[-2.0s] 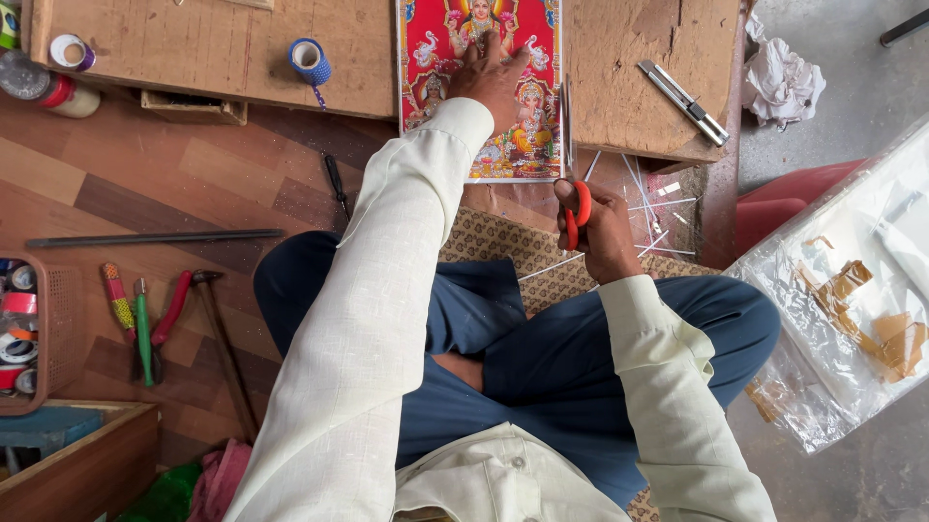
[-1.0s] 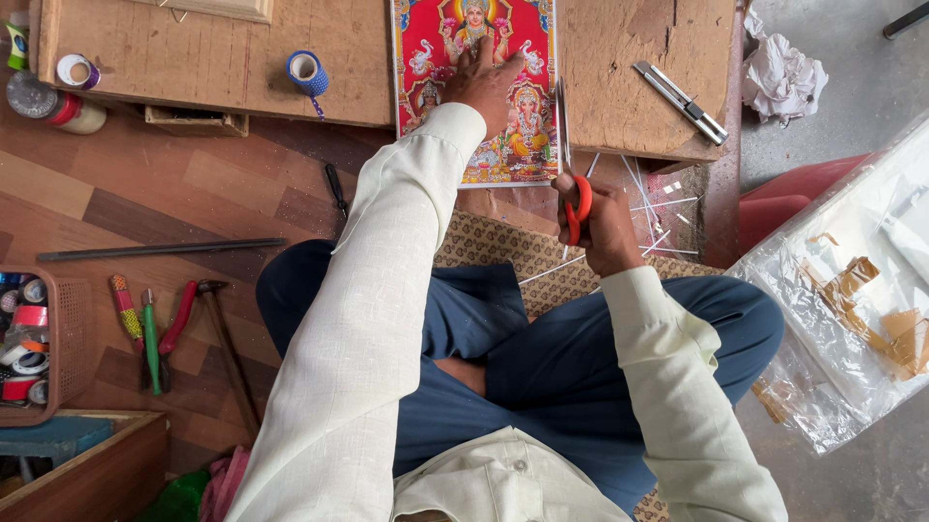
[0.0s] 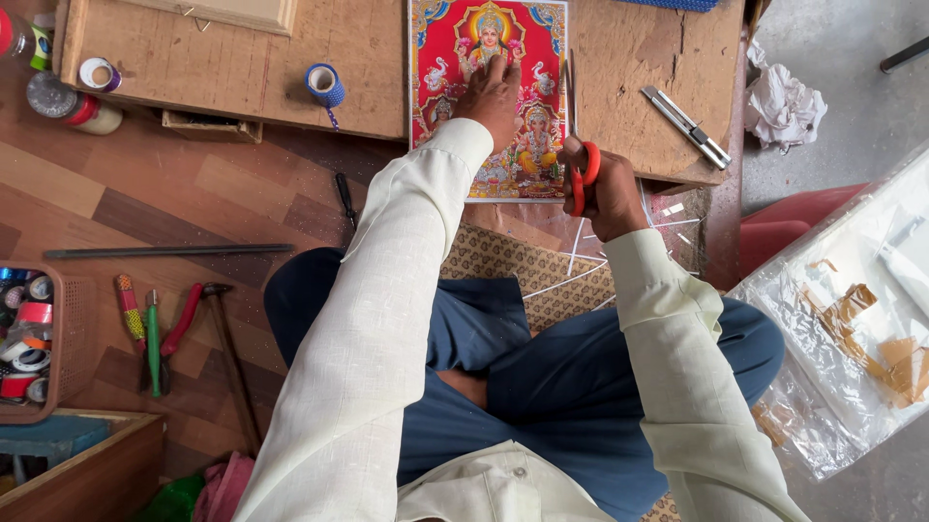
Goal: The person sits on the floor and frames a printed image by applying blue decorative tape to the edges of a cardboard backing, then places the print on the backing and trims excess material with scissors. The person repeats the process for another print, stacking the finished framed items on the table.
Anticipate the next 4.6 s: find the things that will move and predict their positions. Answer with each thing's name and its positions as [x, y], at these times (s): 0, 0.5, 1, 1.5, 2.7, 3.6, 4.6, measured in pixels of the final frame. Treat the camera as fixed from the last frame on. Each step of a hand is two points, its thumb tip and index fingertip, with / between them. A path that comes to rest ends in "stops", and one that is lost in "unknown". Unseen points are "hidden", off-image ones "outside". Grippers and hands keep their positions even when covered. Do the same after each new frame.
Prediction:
orange-handled scissors: [576, 142] [573, 145] [575, 118] [574, 94] [576, 84] [651, 116] [658, 114]
right hand: [571, 142]/[562, 162] [566, 147]/[564, 164] [570, 120]/[568, 142] [568, 94]/[559, 121] [568, 88]/[569, 109] [628, 122]/[651, 132] [527, 91]/[535, 40]

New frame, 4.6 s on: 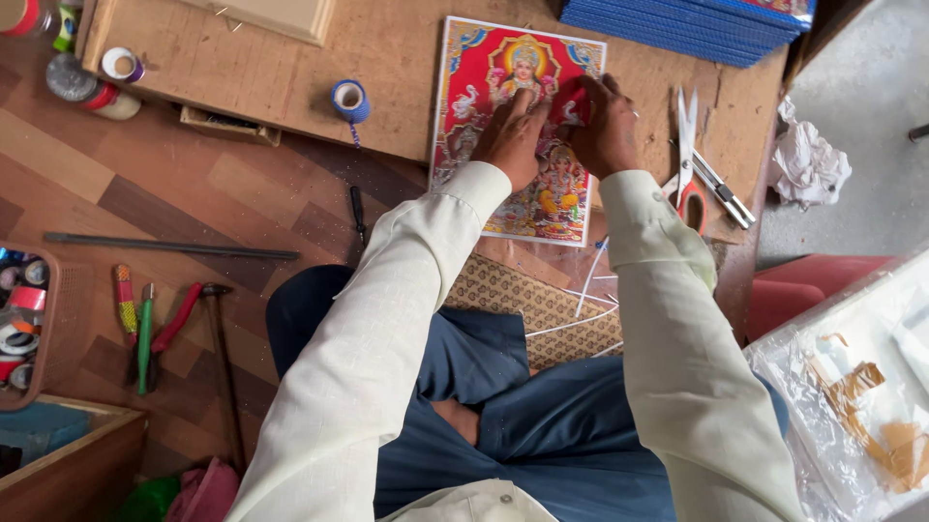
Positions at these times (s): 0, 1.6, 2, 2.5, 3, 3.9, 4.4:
left hand: [534, 152]/[537, 94] [492, 92]/[519, 23] [516, 111]/[528, 22] [507, 118]/[514, 69] unknown
right hand: [553, 126]/[568, 77] [552, 138]/[579, 76] [559, 142]/[585, 55] [570, 156]/[590, 128] [565, 256]/[578, 238] [532, 259]/[560, 220] [559, 241]/[570, 217]

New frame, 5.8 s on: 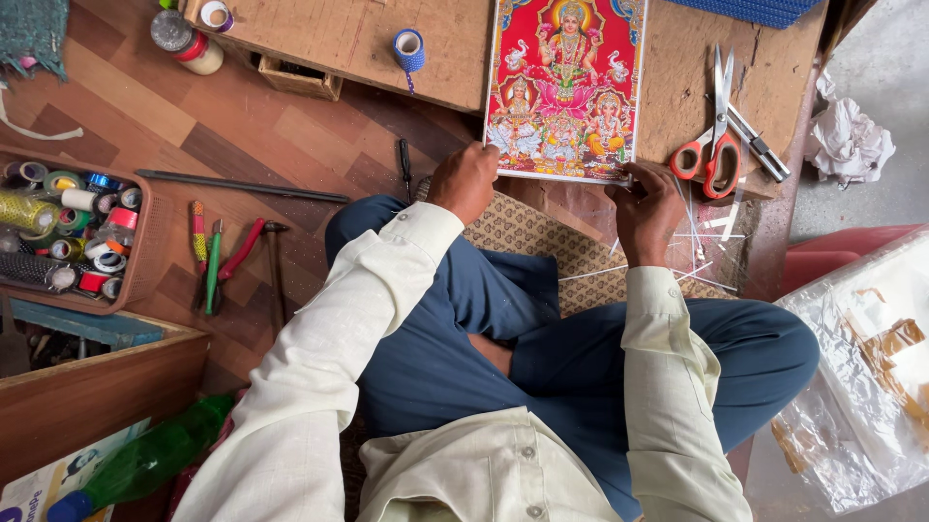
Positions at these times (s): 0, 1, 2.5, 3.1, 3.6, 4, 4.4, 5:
blue dotted tape roll: [409, 48] [409, 48] [443, 50] [547, 231] [502, 209] hidden hidden hidden
left hand: [486, 170]/[489, 160] [474, 117]/[483, 108] [445, 77]/[442, 55] [542, 250]/[541, 232] [521, 224]/[498, 215] [479, 197]/[447, 188] [475, 190]/[466, 182] [477, 189]/[469, 182]
right hand: [609, 189]/[627, 165] [646, 191]/[645, 182] [539, 249]/[547, 237] [567, 234]/[563, 229] [590, 208]/[591, 211] [630, 209]/[626, 215] stops

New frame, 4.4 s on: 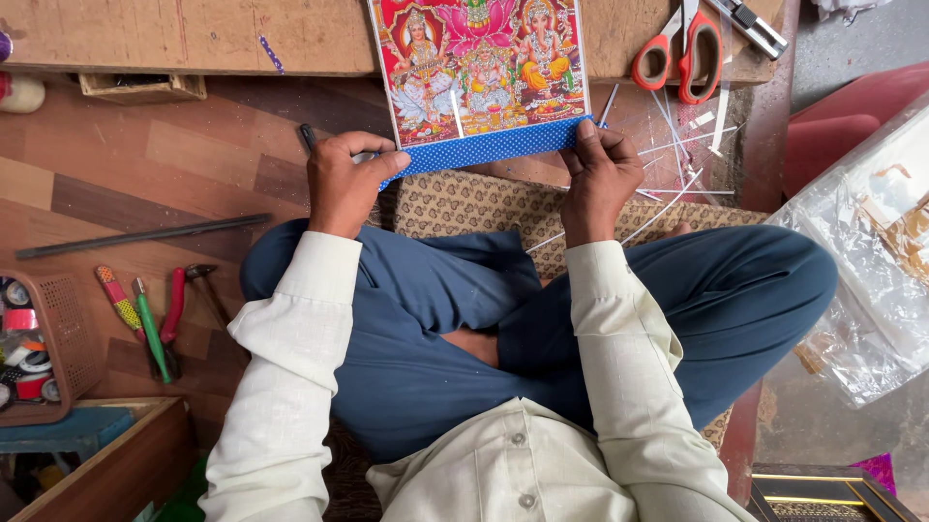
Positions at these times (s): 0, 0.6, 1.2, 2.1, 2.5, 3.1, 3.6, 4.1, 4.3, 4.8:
orange-handled scissors: [687, 16] [687, 16] [687, 16] [687, 16] [687, 16] [687, 16] [687, 16] [690, 15] [674, 49] [458, 270]
left hand: [403, 159]/[390, 150] [404, 157]/[393, 150] [407, 152]/[397, 147] [392, 138]/[389, 131] [395, 129]/[395, 123] [404, 130]/[398, 128] [396, 140]/[392, 138] [394, 139]/[391, 132] [394, 143]/[373, 106] [410, 131]/[412, 94]
right hand: [592, 124]/[590, 132] [593, 121]/[591, 133] [595, 116]/[594, 136] [581, 88]/[583, 75] [501, 136]/[509, 103] [541, 129]/[581, 86] [614, 66]/[641, 43] [643, 27]/[686, 24] [630, 42]/[630, 58] [463, 280]/[452, 274]

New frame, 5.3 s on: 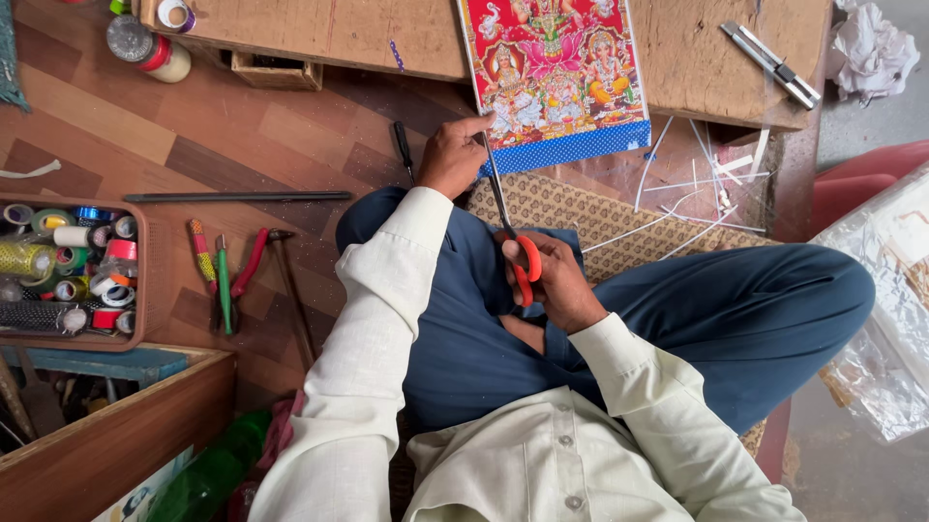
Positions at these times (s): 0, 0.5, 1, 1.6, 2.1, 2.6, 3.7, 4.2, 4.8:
red deity print on backing board: [552, 43] [552, 43] [552, 43] [558, 33] [554, 41] [583, 43] [623, 226] [615, 224] [613, 227]
orange-handled scissors: [509, 232] [507, 234] [578, 262] [571, 265] stops
left hand: [476, 145]/[491, 111] [477, 150]/[492, 113] [470, 142]/[489, 110] [406, 17]/outside [491, 94]/[487, 99] [525, 106]/[525, 103] [491, 188]/[493, 163] [488, 192]/[486, 168] [489, 196]/[489, 165]
right hand: [509, 241]/[495, 241] [501, 253]/[495, 238] [588, 282]/[581, 256] [643, 121]/[637, 121] [638, 122]/[634, 122] [651, 157]/[639, 150] [691, 301]/[689, 278] [726, 248]/[723, 247] [729, 244]/[716, 241]

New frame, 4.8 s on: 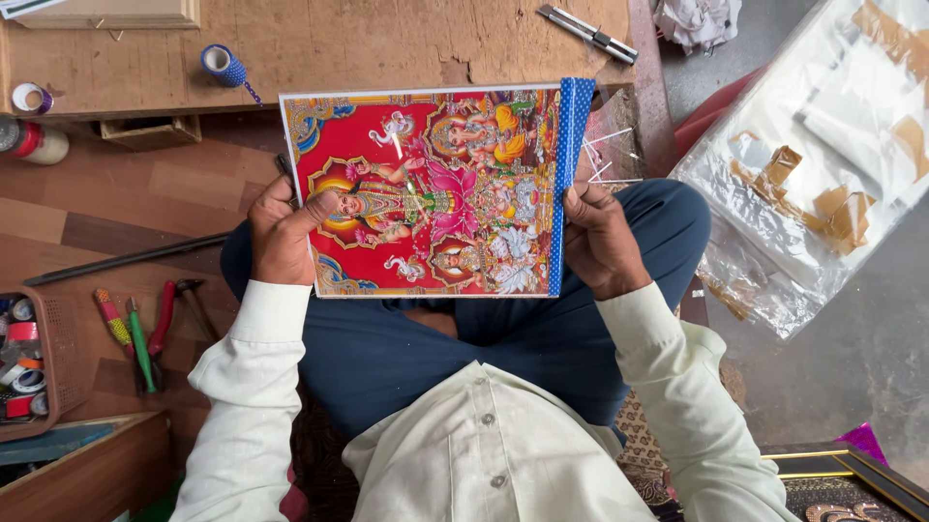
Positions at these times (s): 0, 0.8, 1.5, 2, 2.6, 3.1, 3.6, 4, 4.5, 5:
red deity print on backing board: [433, 193] [441, 206] [427, 172] [422, 175] [396, 135] [424, 165] [417, 185] [401, 169] [408, 108] [395, 155]
left hand: [333, 193]/[331, 168] [339, 207]/[340, 182] [329, 183]/[330, 161] [328, 187]/[323, 162] [301, 169]/[301, 154] [329, 190]/[326, 159] [336, 185]/[334, 155] [315, 176]/[317, 154] [322, 149]/[327, 130] [301, 165]/[305, 130]
right hand: [569, 191]/[559, 192] [589, 121]/[589, 125] [563, 225]/[541, 203] [512, 166]/[579, 104] [517, 226]/[562, 175] [546, 107]/[599, 40] [570, 90]/[582, 51] [554, 116]/[541, 101] [586, 181]/[583, 158] [592, 127]/[569, 124]

